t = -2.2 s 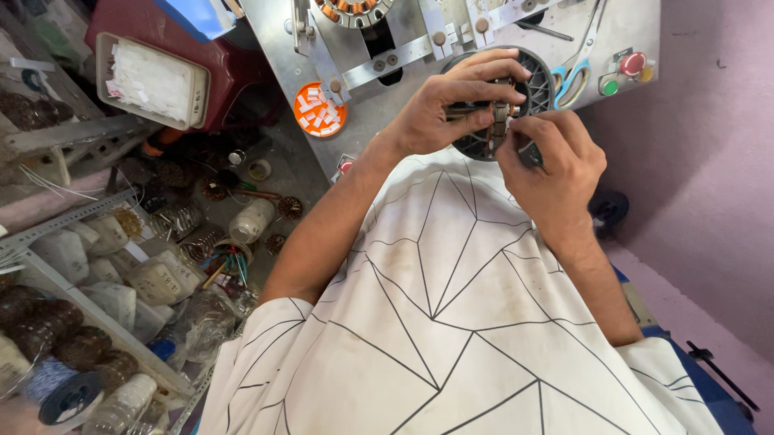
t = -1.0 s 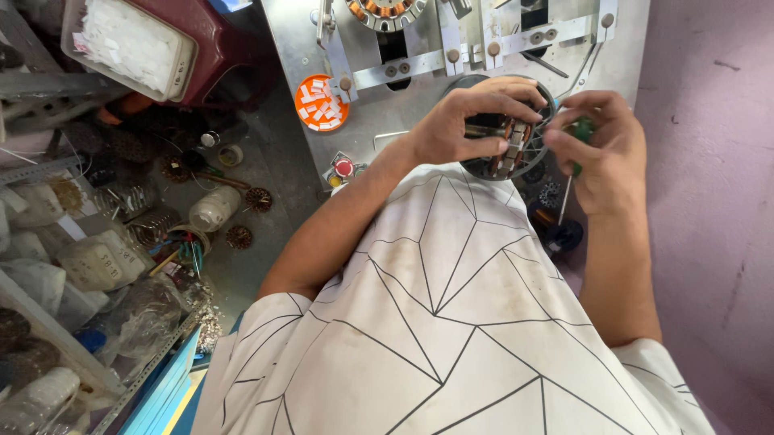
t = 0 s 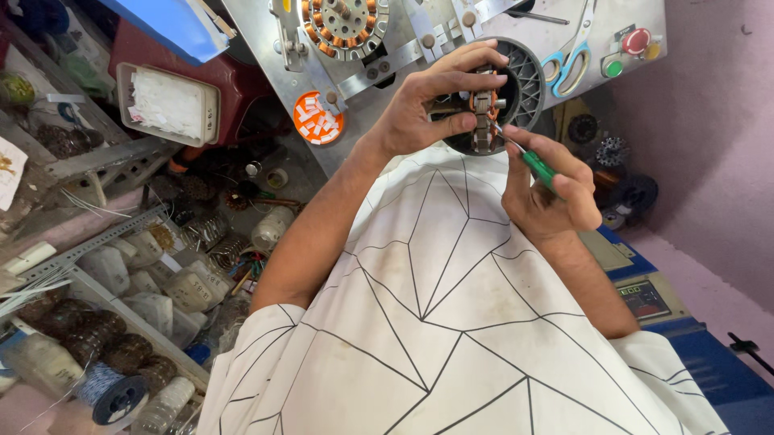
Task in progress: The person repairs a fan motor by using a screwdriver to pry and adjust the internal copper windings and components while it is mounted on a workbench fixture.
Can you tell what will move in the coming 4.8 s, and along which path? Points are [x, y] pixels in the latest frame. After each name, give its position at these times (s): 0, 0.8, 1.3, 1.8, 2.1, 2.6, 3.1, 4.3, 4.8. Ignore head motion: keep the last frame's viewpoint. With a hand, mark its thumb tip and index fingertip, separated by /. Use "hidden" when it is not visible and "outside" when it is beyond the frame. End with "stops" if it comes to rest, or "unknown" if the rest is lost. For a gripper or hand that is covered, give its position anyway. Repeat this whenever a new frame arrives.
copper-wound motor stator with shaft: [484, 111] [480, 106] [481, 102] [486, 96] [488, 90] [477, 95] [485, 91] [490, 82] [491, 89]
green-handled screwdriver: [528, 157] [500, 146] [486, 143] [476, 155] [478, 149] [461, 152] [453, 144] [531, 163] [524, 171]
left hand: [477, 129]/[498, 85] [472, 115]/[475, 45] [475, 111]/[479, 44] [476, 110]/[478, 45] [469, 99]/[456, 49] [467, 104]/[481, 66] [475, 106]/[490, 68] [499, 135]/[482, 41] [497, 129]/[492, 53]
right hand: [510, 143]/[560, 169] [490, 131]/[511, 148] [482, 142]/[484, 158] [454, 165]/[441, 190] [460, 177]/[456, 173] [441, 165]/[422, 189] [441, 139]/[405, 168] [506, 149]/[545, 149] [500, 151]/[523, 144]

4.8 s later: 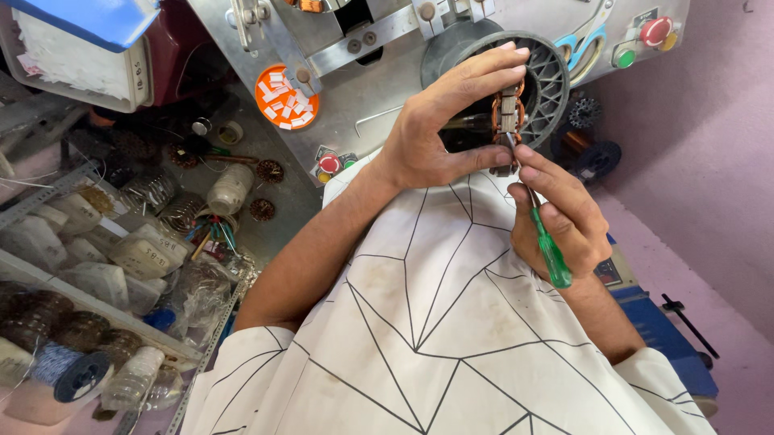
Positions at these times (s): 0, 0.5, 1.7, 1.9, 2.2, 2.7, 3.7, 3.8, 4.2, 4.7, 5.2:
green-handled screwdriver: [541, 225] [533, 222] [532, 211] [527, 204] [525, 203] [528, 205] [521, 193] [559, 186] [562, 203] [536, 204] [532, 202]
left hand: [509, 160]/[517, 73] [512, 156]/[519, 70] [497, 138]/[522, 95] [499, 139]/[519, 95] [498, 136]/[519, 93] [502, 142]/[523, 94] [499, 139]/[524, 88] [500, 140]/[525, 90] [501, 142]/[521, 95] [500, 140]/[525, 89] [500, 141]/[525, 91]
right hand: [511, 188]/[546, 200] [507, 185]/[539, 199] [509, 188]/[539, 194] [506, 182]/[536, 187] [504, 179]/[529, 187] [507, 185]/[534, 192] [502, 167]/[534, 174] [526, 165]/[570, 175] [532, 173]/[576, 191] [510, 167]/[547, 198] [507, 166]/[547, 196]

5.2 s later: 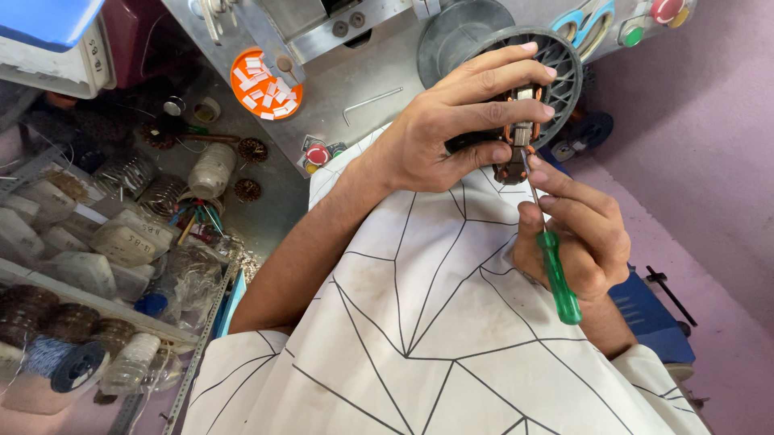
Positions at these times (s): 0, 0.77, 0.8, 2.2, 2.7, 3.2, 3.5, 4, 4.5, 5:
copper-wound motor stator with shaft: [521, 130] [524, 130] [524, 129] [528, 130] [529, 132] [527, 131] [529, 131] [537, 133] [537, 119] [530, 134]
green-handled screwdriver: [548, 238] [560, 239] [570, 243] [650, 153] [649, 149] [626, 137] [628, 145] [629, 131] [638, 211] [643, 190]
left hand: [512, 163]/[545, 112] [512, 158]/[547, 109] [512, 158]/[547, 109] [516, 159]/[546, 113] [516, 160]/[548, 112] [517, 159]/[552, 110] [516, 158]/[547, 115] [517, 151]/[561, 107] [517, 136]/[552, 77] [527, 187]/[586, 126]
right hand: [521, 195]/[565, 232] [536, 200]/[576, 227] [543, 204]/[582, 228] [626, 136]/[644, 153] [627, 132]/[643, 144] [614, 124]/[617, 144] [623, 131]/[620, 151] [626, 119]/[625, 134] [619, 184]/[657, 197] [607, 172]/[754, 190]

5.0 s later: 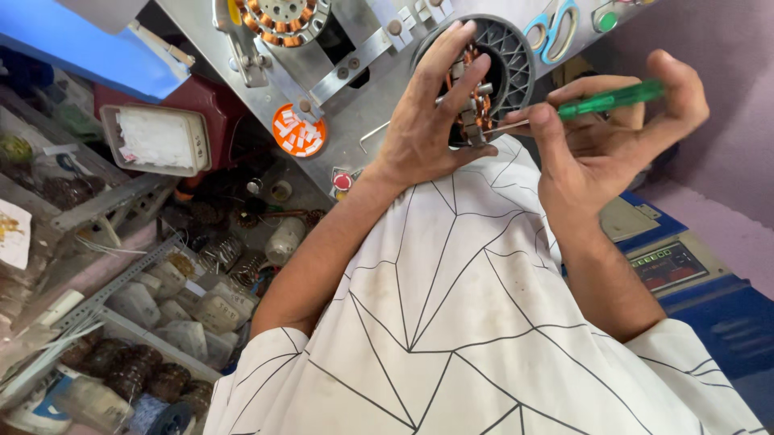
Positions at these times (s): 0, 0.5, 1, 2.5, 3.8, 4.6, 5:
copper-wound motor stator with shaft: [468, 94] [467, 104] [463, 116] [465, 117] [460, 110] [462, 112] [452, 114]
green-handled screwdriver: [571, 110] [530, 96] [508, 100] hidden [497, 99] [489, 146] [537, 120]
left hand: [499, 153]/[485, 62] [493, 172]/[461, 30] [458, 114]/[480, 102] [453, 115]/[450, 108] [449, 116]/[456, 89] [453, 124]/[454, 91] [434, 125]/[441, 96]
right hand: [541, 107]/[656, 75] [487, 101]/[491, 78] [487, 107]/[492, 97] [465, 96]/[473, 112] [483, 105]/[480, 98] [475, 111]/[472, 101] [485, 107]/[501, 95]

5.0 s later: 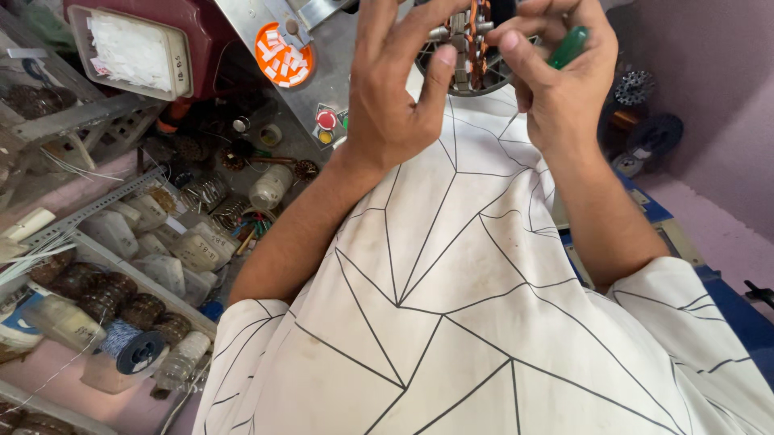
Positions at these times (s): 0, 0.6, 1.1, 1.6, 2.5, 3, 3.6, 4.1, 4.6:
copper-wound motor stator with shaft: [467, 39] [471, 42] [461, 27] [458, 18] [458, 4] outside outside outside outside
green-handled screwdriver: [564, 53] [527, 62] [504, 34] [528, 49] [522, 79] [506, 82] [510, 74] [517, 62] [534, 38]
left hand: [446, 47]/[458, 8] [450, 25]/outside [444, 24]/outside [437, 33]/outside [443, 50]/[430, 13] [432, 43]/[422, 20] [432, 40]/[427, 3] [445, 32]/[433, 3] [450, 21]/outside
right hand: [505, 36]/[525, 20] [500, 40]/[498, 32] [490, 31]/outside [481, 36]/[493, 31] [475, 62]/[491, 34] [464, 66]/[476, 31] [471, 61]/[483, 23] [479, 56]/[491, 15] [510, 44]/outside

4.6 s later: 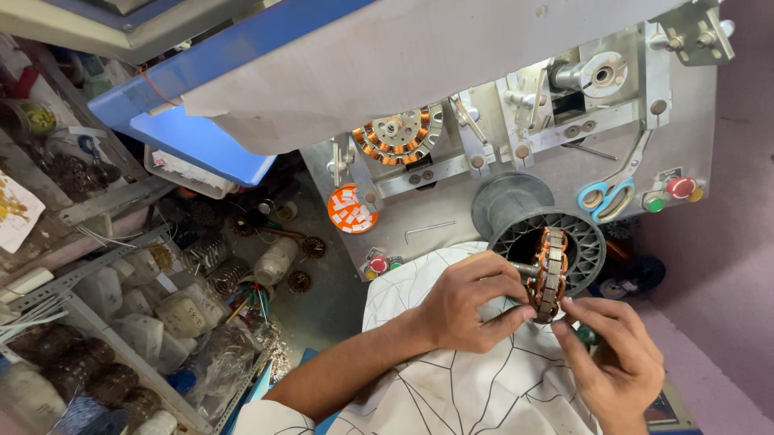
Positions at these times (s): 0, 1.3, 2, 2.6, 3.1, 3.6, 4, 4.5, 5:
copper-wound motor stator with shaft: [549, 273] [544, 292] [572, 298] [556, 303] [559, 319] [552, 351] [546, 340] [576, 345] [580, 351]
green-handled screwdriver: [583, 335] [655, 320] [726, 326] [710, 311] [702, 301] [667, 344] [697, 375] outside outside
left hand: [528, 316]/[522, 299] [560, 302]/[568, 266] [586, 316]/[589, 278] [567, 333]/[570, 285] [570, 353]/[575, 301] [563, 426]/[581, 329] [554, 390]/[567, 302] [562, 374]/[591, 297] [557, 367]/[593, 343]
right hand: [561, 323]/[581, 299] [638, 321]/[706, 304] [696, 335]/outside [679, 329]/[755, 276] [667, 327]/[737, 258] [645, 352]/[732, 319] [662, 375]/outside [629, 404]/outside [616, 402]/outside

